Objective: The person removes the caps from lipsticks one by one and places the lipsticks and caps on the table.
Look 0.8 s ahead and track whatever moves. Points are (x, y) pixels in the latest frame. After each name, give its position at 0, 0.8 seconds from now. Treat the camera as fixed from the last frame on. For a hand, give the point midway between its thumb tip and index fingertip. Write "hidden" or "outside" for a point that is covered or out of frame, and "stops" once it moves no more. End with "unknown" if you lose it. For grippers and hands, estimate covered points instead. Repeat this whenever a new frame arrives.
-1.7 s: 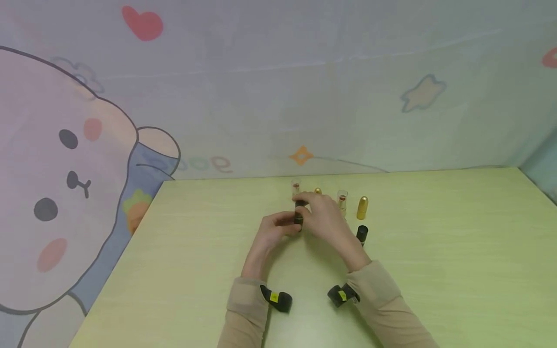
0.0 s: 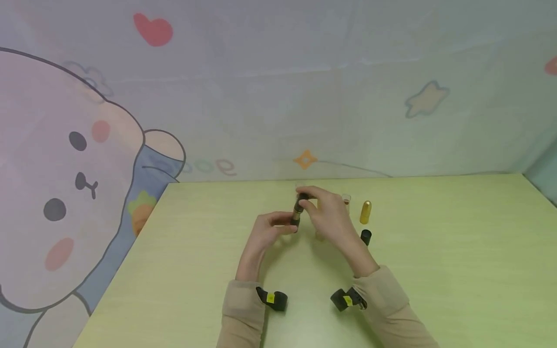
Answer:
black lipstick body: (296, 221) (271, 212)
left hand: (302, 218) (280, 210)

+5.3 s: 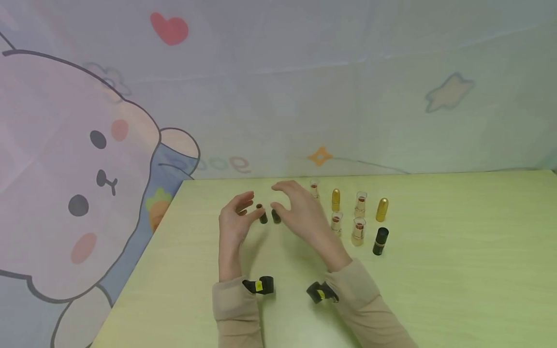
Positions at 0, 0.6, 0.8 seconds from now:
left hand: (268, 198) (282, 198) (289, 199)
right hand: (281, 194) (295, 195) (303, 194)

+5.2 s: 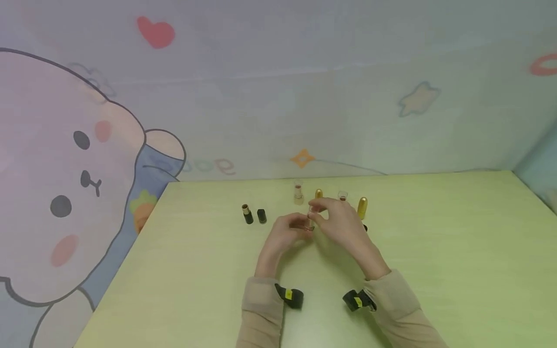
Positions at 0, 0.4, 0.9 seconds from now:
rose-gold lipstick body: (310, 224) (305, 224) (294, 226)
clear lipstick cap: (312, 211) (307, 209) (300, 209)
left hand: (316, 222) (311, 222) (302, 224)
right hand: (314, 207) (308, 205) (302, 203)

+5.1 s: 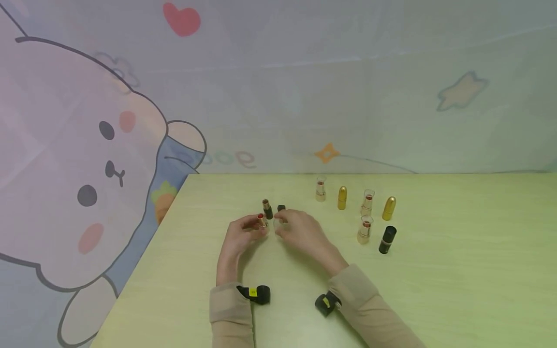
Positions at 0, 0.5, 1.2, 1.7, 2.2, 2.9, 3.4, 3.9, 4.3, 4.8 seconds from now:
left hand: (274, 220) (272, 217) (270, 209) (274, 202) (290, 200) (326, 203) (350, 212) (367, 222) (373, 229) (370, 230)
right hand: (283, 219) (282, 215) (286, 208) (292, 204) (309, 200) (339, 201) (362, 208) (370, 219) stops

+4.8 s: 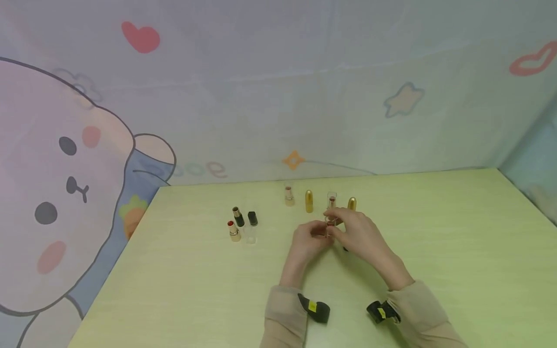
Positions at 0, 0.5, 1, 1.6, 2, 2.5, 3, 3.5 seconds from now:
rose-gold lipstick body: (331, 231) (330, 230) (330, 230) (327, 227) (322, 225) (318, 226) (300, 232) (284, 238)
clear lipstick cap: (332, 220) (331, 220) (331, 220) (329, 214) (327, 211) (326, 210) (322, 212) (311, 224)
left hand: (336, 228) (336, 228) (336, 229) (333, 227) (329, 224) (324, 226) (308, 231) (293, 237)
right hand: (330, 218) (331, 218) (331, 217) (329, 213) (326, 209) (326, 206) (321, 209) (310, 221)

